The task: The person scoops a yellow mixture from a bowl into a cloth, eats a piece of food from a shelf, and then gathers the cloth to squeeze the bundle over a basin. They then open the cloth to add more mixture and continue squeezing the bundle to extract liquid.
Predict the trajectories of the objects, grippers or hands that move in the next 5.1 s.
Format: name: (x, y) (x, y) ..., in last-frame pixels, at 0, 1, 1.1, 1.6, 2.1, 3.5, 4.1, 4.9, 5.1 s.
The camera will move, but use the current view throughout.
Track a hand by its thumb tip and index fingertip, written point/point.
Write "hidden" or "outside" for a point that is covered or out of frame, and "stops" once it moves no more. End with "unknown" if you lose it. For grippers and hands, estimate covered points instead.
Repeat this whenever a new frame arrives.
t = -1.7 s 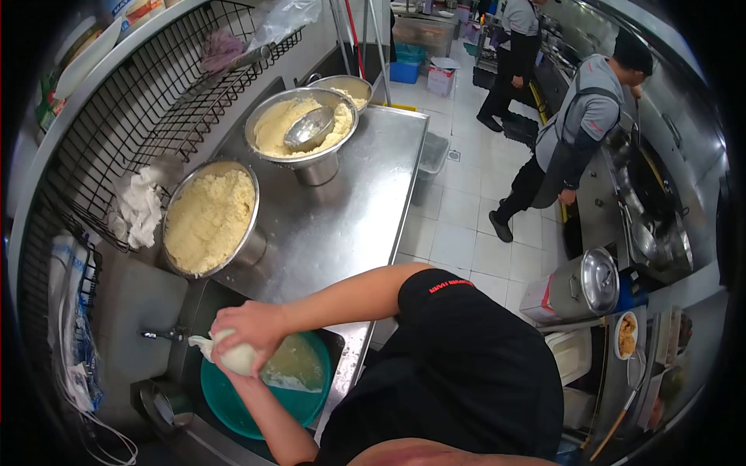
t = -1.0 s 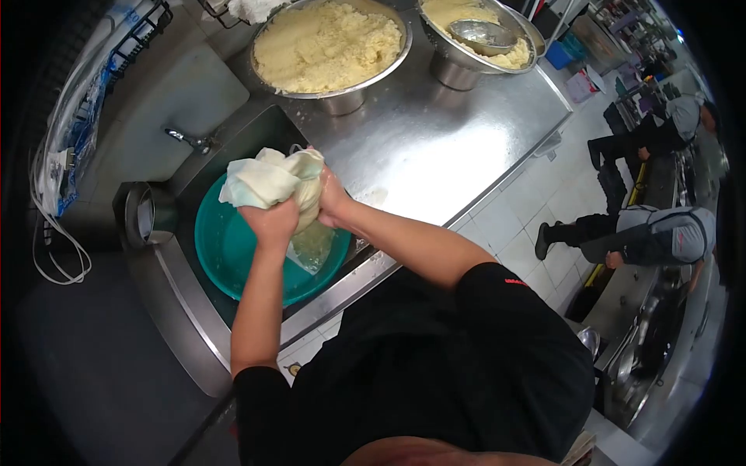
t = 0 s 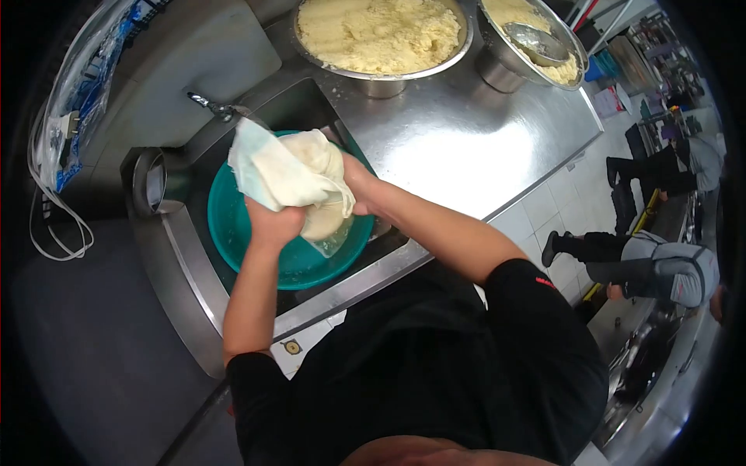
white cloth bundle of yellow mixture: (303, 181) (333, 166) (336, 160) (360, 163) (425, 143) (421, 173) (435, 161) (442, 162) (447, 162)
left hand: (306, 185)/(286, 158) (318, 139)/(325, 134) (350, 163)/(342, 146) (368, 159)/(352, 140) (410, 112)/(410, 114) (428, 173)/(418, 154) (455, 175)/(454, 152) (424, 179)/(430, 154) (477, 169)/(453, 156)
right hand: (317, 141)/(290, 159) (334, 163)/(343, 151) (333, 158)/(343, 148) (380, 173)/(391, 165) (447, 149)/(457, 149) (442, 171)/(454, 168) (423, 209)/(408, 152) (427, 182)/(423, 150) (446, 184)/(434, 149)

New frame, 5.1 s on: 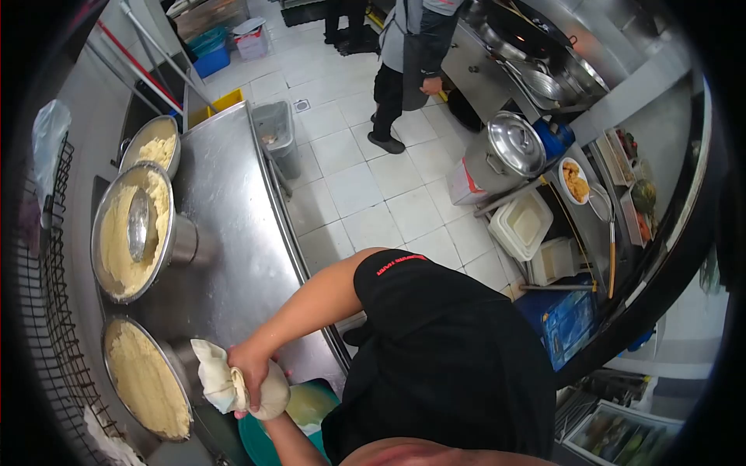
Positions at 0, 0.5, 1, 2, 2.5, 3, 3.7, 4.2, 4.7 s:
white cloth bundle of yellow mixture: (242, 384) (231, 373) (228, 381) (281, 383) (278, 382) (266, 386) (246, 380) (240, 390) (248, 388)
left hand: (245, 365)/(244, 347) (248, 401)/(229, 374) (255, 402)/(224, 381) (278, 379)/(263, 356) (267, 368)/(262, 356) (273, 370)/(261, 363) (278, 364)/(253, 361) (253, 368)/(246, 377) (265, 367)/(249, 375)
right hand: (255, 410)/(233, 393) (235, 402)/(220, 392) (226, 409)/(212, 392) (303, 385)/(302, 387) (284, 389)/(277, 388) (270, 389)/(262, 388) (250, 389)/(237, 383) (247, 402)/(240, 394) (257, 396)/(246, 392)

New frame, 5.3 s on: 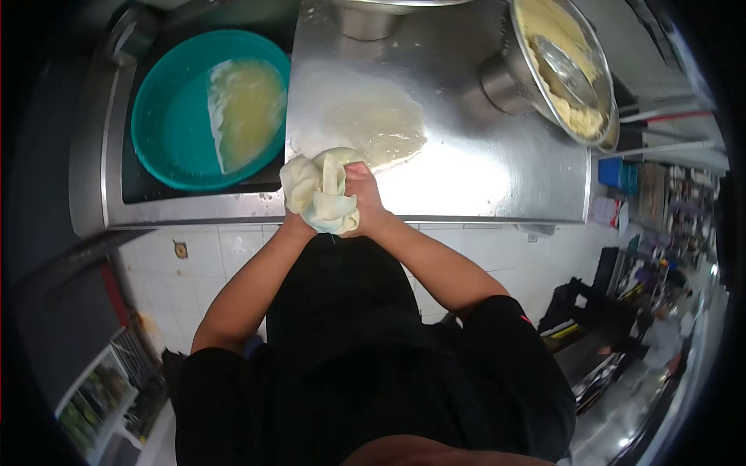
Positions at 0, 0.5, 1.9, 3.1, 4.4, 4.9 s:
white cloth bundle of yellow mixture: (323, 190) (313, 158) (309, 185) (300, 138) (272, 104) (253, 84)
left hand: (350, 200)/(342, 175) (340, 163)/(317, 146) (339, 195)/(315, 168) (309, 164)/(292, 139) (286, 112)/(304, 72) (285, 119)/(271, 82)
right hand: (320, 218)/(319, 201) (316, 177)/(311, 156) (307, 201)/(299, 177) (280, 137)/(291, 127) (272, 114)/(273, 85) (245, 79)/(266, 61)

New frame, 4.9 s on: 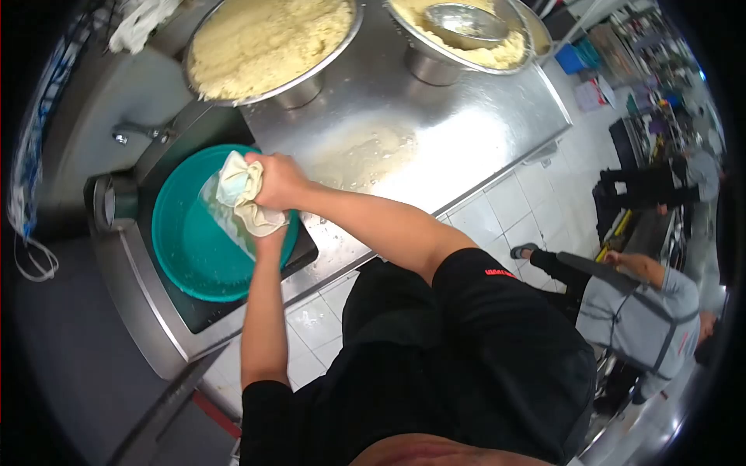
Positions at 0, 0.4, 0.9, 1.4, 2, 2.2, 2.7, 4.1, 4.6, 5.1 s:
white cloth bundle of yellow mixture: (248, 192) (274, 213) (280, 210) (292, 227) (301, 215) (289, 217) (278, 216) (312, 263) (330, 243) (321, 236)
left hand: (287, 201)/(259, 181) (304, 210)/(286, 202) (287, 218)/(284, 186) (289, 211)/(328, 210) (292, 229)/(316, 188) (298, 216)/(303, 180) (306, 217)/(302, 192) (308, 249)/(347, 260) (323, 236)/(351, 228) (327, 225)/(333, 211)
right hand: (242, 194)/(248, 172) (262, 219)/(263, 199) (279, 230)/(273, 218) (284, 254)/(285, 244) (296, 233)/(305, 228) (290, 227)/(298, 220) (282, 220)/(279, 201) (303, 289)/(305, 286) (318, 268)/(323, 266) (307, 246)/(319, 240)

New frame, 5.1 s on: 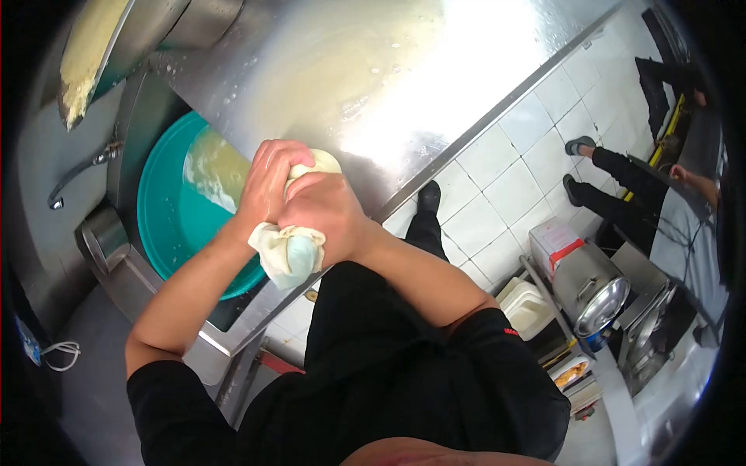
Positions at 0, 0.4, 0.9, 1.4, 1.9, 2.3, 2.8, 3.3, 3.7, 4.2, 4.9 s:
white cloth bundle of yellow mixture: (297, 212) (294, 221) (305, 212) (308, 213) (319, 216) (301, 204) (289, 201) (296, 214) (301, 204) (287, 121) (330, 140)
left hand: (309, 185)/(307, 162) (308, 190)/(300, 158) (295, 207)/(337, 160) (308, 198)/(302, 161) (298, 207)/(308, 178) (296, 204)/(293, 175) (290, 197)/(271, 178) (295, 200)/(266, 191) (300, 171)/(262, 159) (294, 144)/(267, 125) (344, 180)/(290, 127)
right hand: (276, 241)/(290, 227) (277, 248)/(285, 233) (289, 251)/(302, 241) (291, 260)/(301, 252) (311, 270)/(321, 261) (288, 261)/(293, 255) (276, 253)/(278, 245) (312, 259)/(307, 251) (298, 221)/(286, 208) (353, 213)/(299, 253) (319, 103)/(324, 93)

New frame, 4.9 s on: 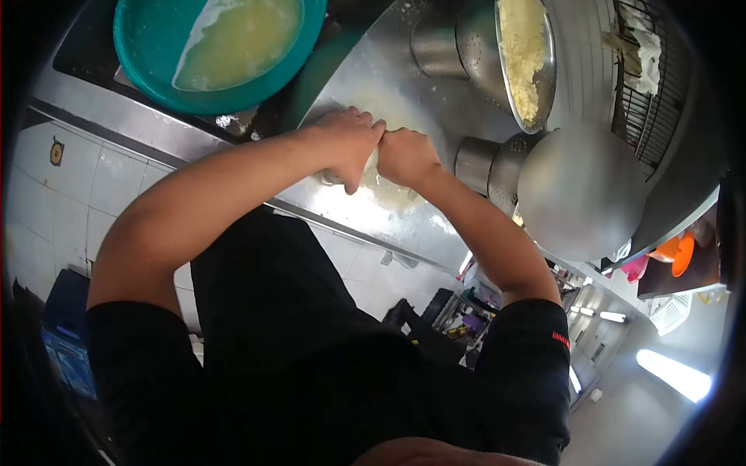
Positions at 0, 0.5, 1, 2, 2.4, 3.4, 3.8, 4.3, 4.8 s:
white cloth bundle of yellow mixture: (361, 163) (364, 197) (355, 200) (405, 167) (411, 148) (337, 167) (344, 156) (332, 164) (334, 163)
left hand: (343, 183)/(367, 131) (340, 199)/(367, 172) (338, 200)/(366, 174) (397, 158)/(388, 174) (430, 160)/(422, 126) (336, 191)/(364, 179) (371, 161)/(348, 140) (347, 162)/(348, 142) (346, 162)/(347, 138)
right hand: (390, 157)/(388, 153) (370, 211)/(367, 196) (360, 220)/(339, 199) (430, 184)/(428, 161) (430, 164)/(425, 156) (359, 201)/(357, 200) (349, 193)/(348, 192) (340, 196)/(334, 195) (341, 193)/(330, 188)

